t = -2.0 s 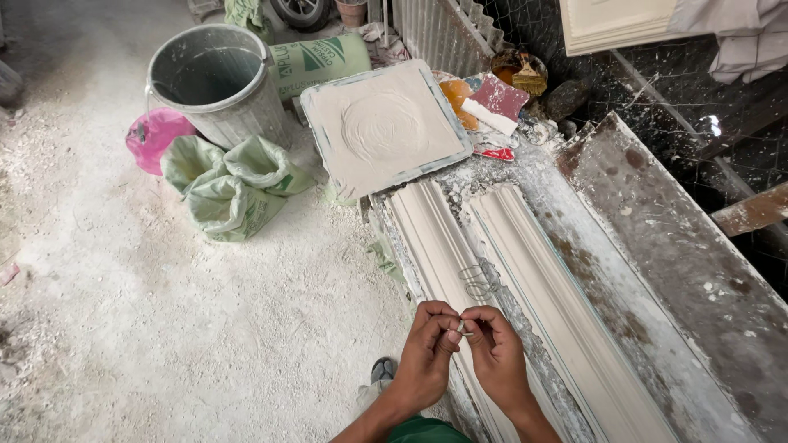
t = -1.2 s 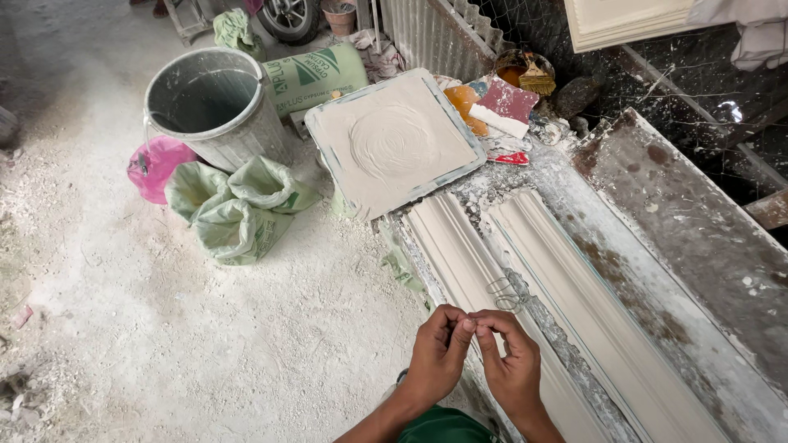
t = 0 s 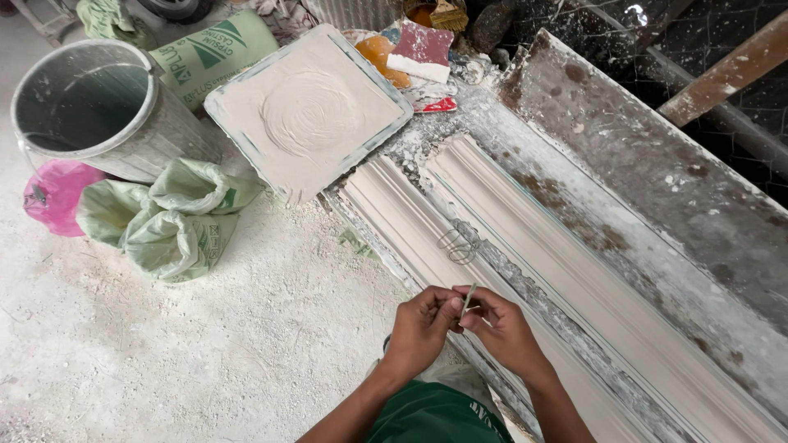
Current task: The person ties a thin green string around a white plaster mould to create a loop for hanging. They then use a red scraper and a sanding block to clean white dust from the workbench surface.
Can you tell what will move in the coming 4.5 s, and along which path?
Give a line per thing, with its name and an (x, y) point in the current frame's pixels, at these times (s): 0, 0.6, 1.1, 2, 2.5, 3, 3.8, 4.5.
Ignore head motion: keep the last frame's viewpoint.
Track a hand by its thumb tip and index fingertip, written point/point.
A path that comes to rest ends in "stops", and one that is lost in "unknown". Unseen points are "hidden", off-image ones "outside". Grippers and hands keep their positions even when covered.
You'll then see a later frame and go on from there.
thin green string: (468, 303) (478, 309) (456, 295) (477, 315) (478, 309) (469, 302) (475, 299) (500, 315)
left hand: (460, 302)/(464, 298) (455, 299)/(452, 318) (445, 291)/(455, 295) (455, 321)/(475, 328) (470, 324)/(463, 324) (445, 314)/(464, 319) (449, 290)/(469, 293) (493, 332)/(490, 330)
right hand: (464, 311)/(459, 289) (497, 301)/(500, 317) (491, 297)/(484, 298) (493, 301)/(498, 304) (495, 301)/(497, 305) (502, 296)/(501, 302) (504, 305)/(507, 311) (517, 305)/(517, 308)

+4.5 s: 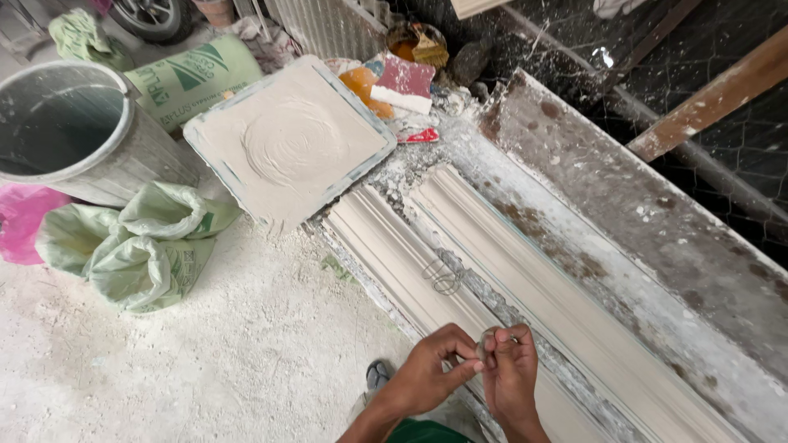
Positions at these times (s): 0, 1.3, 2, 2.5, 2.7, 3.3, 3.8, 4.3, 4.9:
thin green string: (485, 346) (475, 354) (484, 352) hidden hidden hidden hidden (515, 339) outside
bunch of green string loops: (443, 273) (443, 273) (443, 273) (443, 273) (445, 274) (452, 269) (457, 270) (551, 345) outside
left hand: (479, 366)/(476, 363) (464, 367)/(461, 369) (456, 355)/(443, 355) (430, 289)/(426, 283) (431, 291)/(425, 288) (427, 270)/(433, 263) (432, 279)/(441, 273) (504, 335)/(512, 331) outside
right hand: (502, 335)/(502, 338) (492, 344)/(489, 349) (493, 340)/(490, 344) (488, 358)/(488, 350) (491, 359)/(487, 352) (495, 364)/(487, 358) (490, 357)/(486, 348) (514, 348)/(514, 336) outside

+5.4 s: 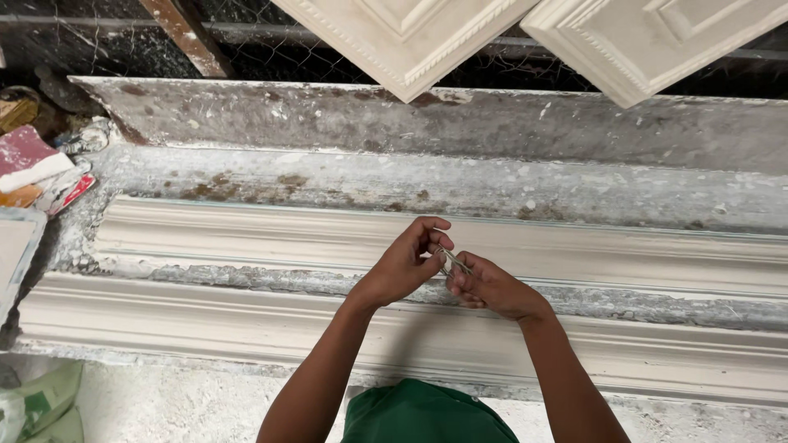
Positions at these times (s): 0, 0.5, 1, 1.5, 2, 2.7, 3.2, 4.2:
thin green string: (451, 260) (464, 252) (518, 193) outside outside hidden hidden hidden
bunch of green string loops: (451, 262) (465, 252) (520, 194) outside outside hidden hidden hidden
left hand: (442, 259)/(449, 229) (455, 241)/(463, 213) (445, 193)/(450, 173) (446, 206)/(451, 189) (434, 218)/(437, 203) (396, 297)/(395, 288) (284, 337)/(300, 347) (123, 291)/(111, 281)
right hand: (458, 272)/(451, 277) (486, 261)/(480, 279) (516, 198)/(513, 208) outside outside (441, 290)/(432, 288) (360, 297)/(360, 299) (167, 170)/(168, 162)

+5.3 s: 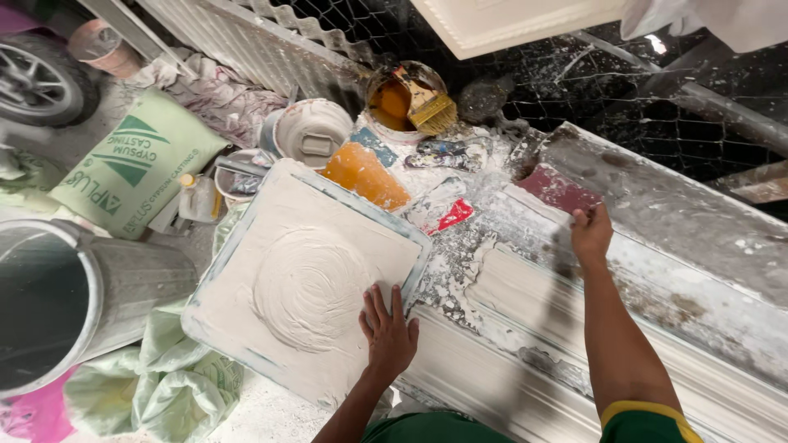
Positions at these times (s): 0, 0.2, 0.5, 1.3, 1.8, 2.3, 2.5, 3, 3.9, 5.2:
red plastic scraper: (452, 217) (452, 217) (452, 217) (460, 237) (476, 240) (493, 235) (511, 228) (517, 235) stops
metal putty knife: (441, 161) (441, 161) (441, 161) (441, 161) (441, 161) (441, 161) (441, 161) (454, 162) (454, 242) (160, 392)
flat chunk of dried plaster: (431, 207) (431, 207) (431, 207) (448, 217) (492, 221) (536, 220) (550, 240) (460, 232) stops
left hand: (415, 319)/(393, 288) (406, 319)/(394, 289) (410, 320)/(398, 289) (409, 318)/(395, 288) (472, 223)/(463, 192) (496, 223)/(488, 213) (496, 215)/(488, 209) (430, 186)/(427, 171) (450, 275)/(451, 247) (202, 359)/(169, 357)
right hand: (575, 199)/(582, 198) (576, 195)/(612, 187) (471, 181)/(474, 161) (458, 223)/(467, 204) (482, 231)/(491, 230) (526, 230)/(535, 233) (539, 250)/(546, 238) (452, 255)/(470, 236) (442, 273)/(446, 245) (414, 332)/(411, 309)

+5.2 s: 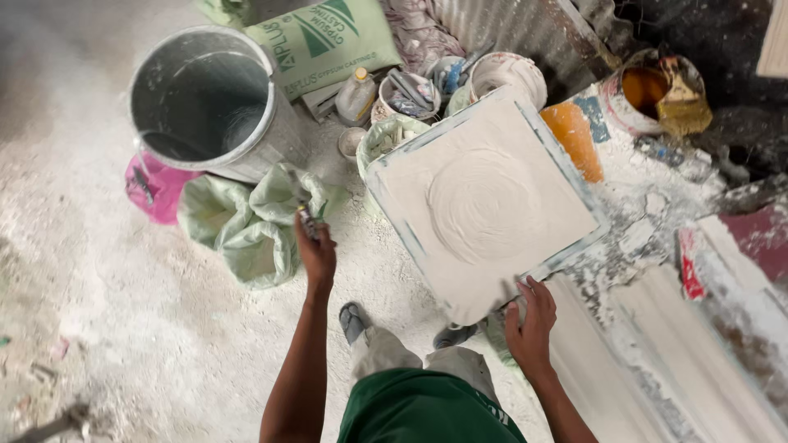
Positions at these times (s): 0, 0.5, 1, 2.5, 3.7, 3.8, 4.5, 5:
metal putty knife: (307, 221) hidden hidden (459, 361) (490, 356) stops
left hand: (324, 221)/(298, 204) (427, 238)/(423, 221) (417, 235)/(413, 212) (464, 372)/(466, 371) (491, 364)/(487, 354) (490, 364)/(488, 353) (484, 363)/(484, 353) (494, 358)/(493, 349)
right hand: (511, 304)/(519, 284) (448, 299)/(465, 275) (446, 302)/(462, 279) (498, 419)/(503, 408) (539, 377)/(512, 369) (542, 378)/(516, 369) (555, 429)/(534, 391) (509, 388)/(509, 398)

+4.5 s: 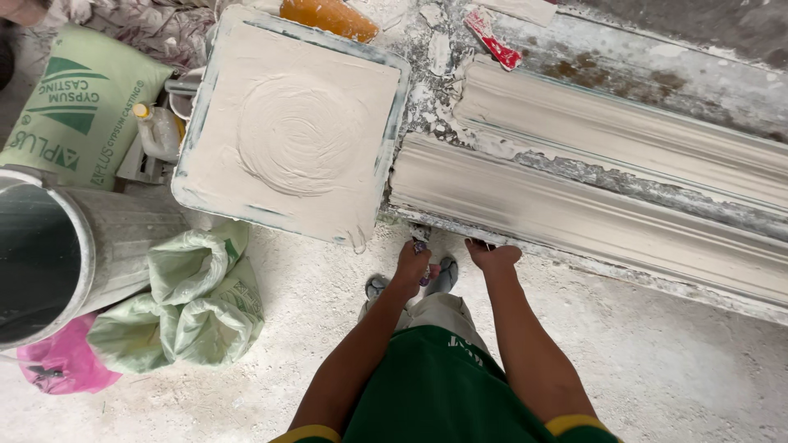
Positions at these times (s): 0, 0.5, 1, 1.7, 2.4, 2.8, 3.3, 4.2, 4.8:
metal putty knife: (420, 240) (422, 243) (423, 252) (426, 235) (434, 260) (433, 199) (431, 194) (431, 76) (428, 70)
left hand: (434, 244)/(430, 237) (438, 234)/(433, 228) (431, 266)/(430, 257) (441, 225)/(437, 220) (436, 284)/(432, 270) (438, 227)/(431, 206) (440, 221)/(428, 205) (445, 117)/(439, 98) (459, 104)/(447, 77)
right hand: (520, 242)/(491, 230) (471, 244)/(481, 251) (490, 252)/(472, 262) (462, 264)/(460, 266) (498, 211)/(496, 219) (458, 91)/(456, 86) (425, 95)/(430, 64) (443, 102)/(443, 100) (438, 102)/(436, 85)

